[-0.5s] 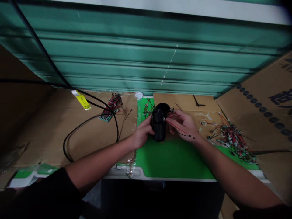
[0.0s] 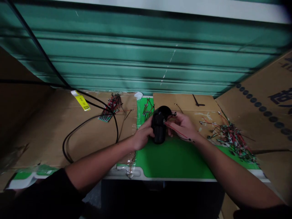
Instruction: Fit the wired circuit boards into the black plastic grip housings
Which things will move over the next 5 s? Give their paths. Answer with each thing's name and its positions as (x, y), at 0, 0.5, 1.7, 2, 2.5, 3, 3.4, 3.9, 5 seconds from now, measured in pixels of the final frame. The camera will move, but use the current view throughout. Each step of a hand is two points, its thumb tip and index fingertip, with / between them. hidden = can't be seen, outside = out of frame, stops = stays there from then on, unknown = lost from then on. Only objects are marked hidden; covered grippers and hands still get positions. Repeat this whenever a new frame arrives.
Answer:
black plastic grip housing: (160, 125) (160, 126) (160, 126) (159, 127) (159, 127) (156, 122) (157, 123) (157, 122) (162, 134)
small circuit board with red and black wires: (166, 120) (167, 121) (167, 121) (167, 122) (166, 123) (160, 118) (161, 120) (161, 121) (171, 123)
left hand: (154, 135)/(164, 119) (153, 136)/(164, 120) (153, 136)/(163, 120) (153, 137)/(164, 120) (154, 137)/(163, 121) (154, 115)/(159, 117) (155, 113)/(163, 116) (162, 120)/(159, 118) (171, 136)/(169, 122)
right hand: (162, 125)/(163, 118) (162, 124)/(161, 115) (163, 124)/(162, 117) (164, 124)/(162, 117) (162, 125)/(163, 118) (171, 121)/(166, 113) (166, 130)/(159, 117) (168, 131)/(161, 125) (165, 124)/(165, 124)

